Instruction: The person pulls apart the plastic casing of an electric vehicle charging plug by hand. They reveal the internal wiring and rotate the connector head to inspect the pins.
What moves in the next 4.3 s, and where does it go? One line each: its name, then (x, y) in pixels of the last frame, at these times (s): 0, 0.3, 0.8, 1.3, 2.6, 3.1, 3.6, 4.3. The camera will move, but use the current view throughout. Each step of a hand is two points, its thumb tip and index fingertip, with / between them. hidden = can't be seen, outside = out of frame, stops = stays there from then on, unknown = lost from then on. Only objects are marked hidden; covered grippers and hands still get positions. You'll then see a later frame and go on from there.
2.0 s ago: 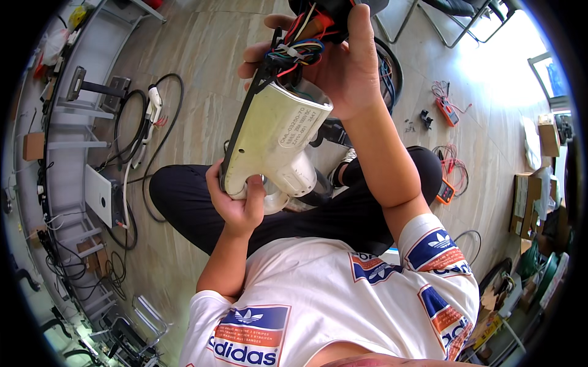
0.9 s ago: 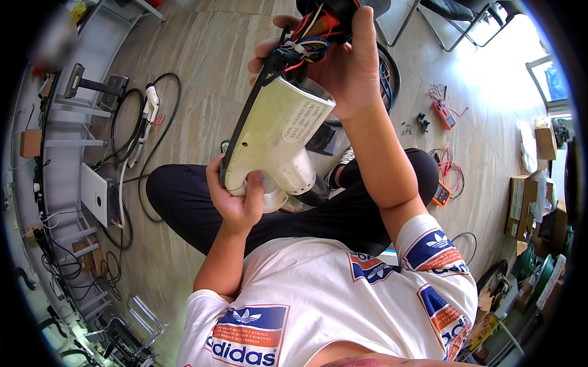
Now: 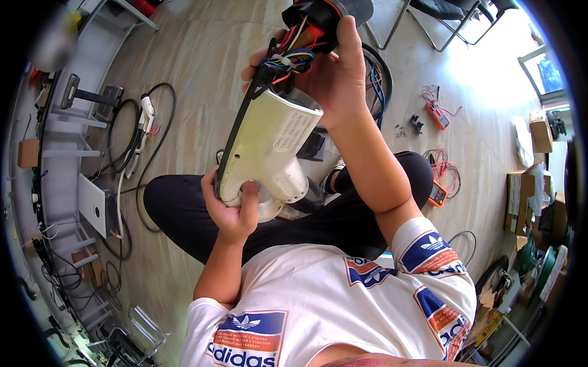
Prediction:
white EV charging plug with black connector head: (271, 131) (272, 133) (272, 133) (256, 141) (241, 136) (235, 140) (232, 143) (210, 170)
left hand: (252, 185)/(226, 166) (250, 186)/(225, 167) (249, 184)/(225, 165) (236, 180)/(211, 163) (226, 171)/(207, 156) (224, 170)/(205, 156) (221, 168)/(201, 155) (211, 165)/(185, 153)
right hand: (354, 22)/(276, 28) (338, 21)/(277, 39) (343, 19)/(278, 27) (302, 40)/(265, 35) (251, 100)/(245, 53) (246, 109)/(240, 61) (246, 109)/(236, 58) (247, 156)/(214, 126)

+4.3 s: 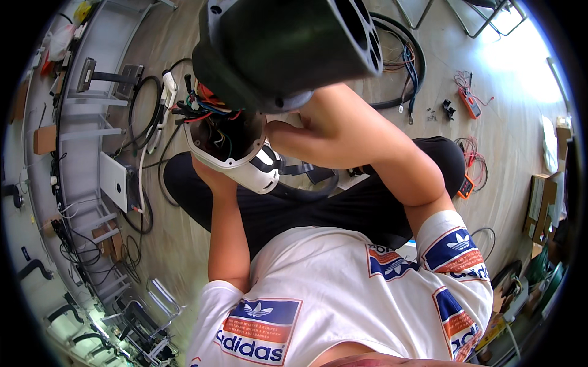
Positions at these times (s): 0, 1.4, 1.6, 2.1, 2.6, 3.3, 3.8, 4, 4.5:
white EV charging plug with black connector head: (234, 147) (284, 85) (288, 82) (306, 78) (313, 98) (330, 78) (337, 81) (342, 72) (345, 59)
left hand: (235, 141)/(208, 128) (270, 126)/(264, 118) (274, 116)/(269, 113) (301, 131)/(304, 117) (247, 39)/(260, 39) (315, 9)/outside (320, 8)/outside (320, 7)/outside (323, 9)/outside
right hand: (276, 134)/(238, 100) (310, 5)/(293, 16) (312, 10)/(293, 19) (327, 15)/(299, 32) (338, 17)/(297, 37) (354, 20)/(331, 31) (358, 24)/(339, 29) (359, 25)/(340, 29) (374, 25)/(344, 28)

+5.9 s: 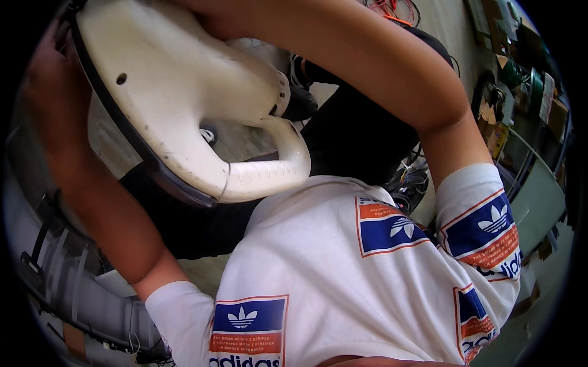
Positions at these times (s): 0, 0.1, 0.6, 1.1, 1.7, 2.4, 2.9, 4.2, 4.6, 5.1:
white EV charging plug with black connector head: (170, 78) (174, 85) (165, 59) (164, 48) (164, 42) (179, 22) (181, 30) (175, 35) (204, 12) (205, 15)

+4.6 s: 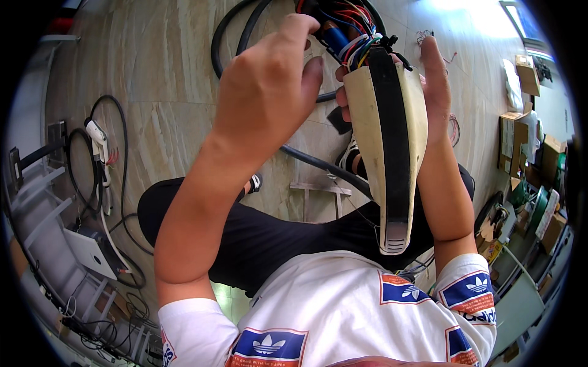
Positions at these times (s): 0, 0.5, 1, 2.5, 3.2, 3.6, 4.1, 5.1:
white EV charging plug with black connector head: (388, 128) (381, 126) (373, 132) (373, 134) (286, 144) (271, 125) (241, 128) (203, 190)
left hand: (316, 59)/(311, 27) (308, 53)/(299, 28) (311, 59)/(303, 33) (314, 41)/(297, 27) (225, 2)/(271, 32) outside/(245, 25) (135, 22)/(188, 15) (109, 64)/(144, 47)
right hand: (432, 42)/(360, 45) (432, 42)/(350, 49) (428, 43)/(357, 45) (412, 43)/(349, 54) (299, 132)/(307, 64) (309, 148)/(320, 63) (321, 211)/(301, 141) (292, 241)/(272, 181)

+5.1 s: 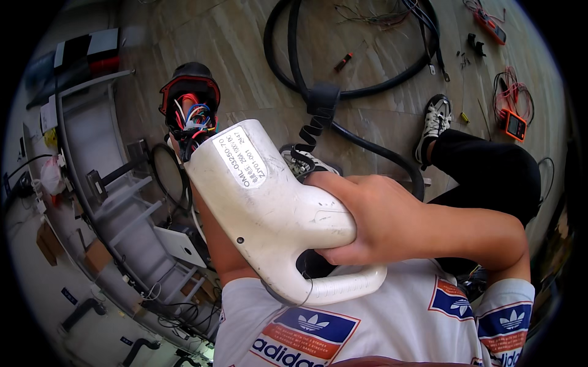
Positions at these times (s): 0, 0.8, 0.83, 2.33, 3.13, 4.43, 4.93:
white EV charging plug with black connector head: (262, 202) (307, 152) (308, 151) (323, 140) (315, 144) (324, 168) (323, 178)
left hand: (166, 106)/(192, 84) (198, 113)/(210, 79) (198, 112)/(211, 78) (223, 111)/(211, 82) (209, 110)/(206, 67) (198, 122)/(203, 62) (207, 125)/(204, 63)
right hand: (330, 248)/(315, 195) (370, 237)/(339, 171) (373, 237)/(339, 170) (390, 236)/(355, 161) (388, 235)/(354, 167) (398, 239)/(361, 178) (404, 244)/(361, 187)

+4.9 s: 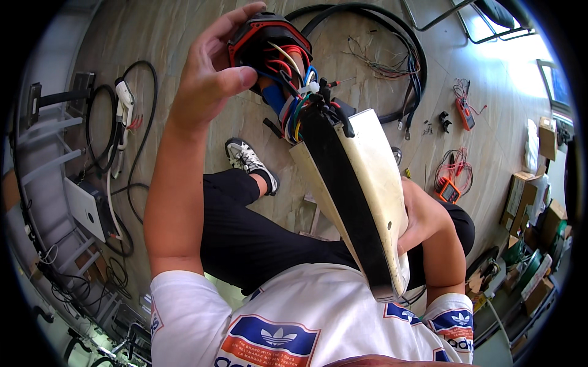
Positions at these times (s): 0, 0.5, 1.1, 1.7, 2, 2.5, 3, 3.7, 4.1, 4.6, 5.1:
white EV charging plug with black connector head: (349, 179) (356, 172) (360, 151) (362, 142) (361, 140) (356, 140) (347, 145) (346, 146) (344, 145) (350, 144) (354, 144)
left hand: (252, 68)/(263, 11) (254, 68)/(263, 12) (258, 50)/(260, 11) (267, 55)/(265, 17) (268, 61)/(270, 17) (263, 61)/(271, 21) (253, 55)/(260, 25) (250, 52)/(261, 25) (248, 53)/(258, 24) (251, 50)/(264, 24) (256, 52)/(268, 22)
right hand: (386, 256)/(356, 199) (386, 249)/(359, 192) (386, 242)/(361, 178) (385, 242)/(361, 174) (386, 239)/(360, 169) (383, 239)/(360, 172) (383, 234)/(358, 174) (381, 235)/(358, 178) (380, 235)/(357, 179) (381, 233)/(358, 172) (382, 231)/(356, 167)

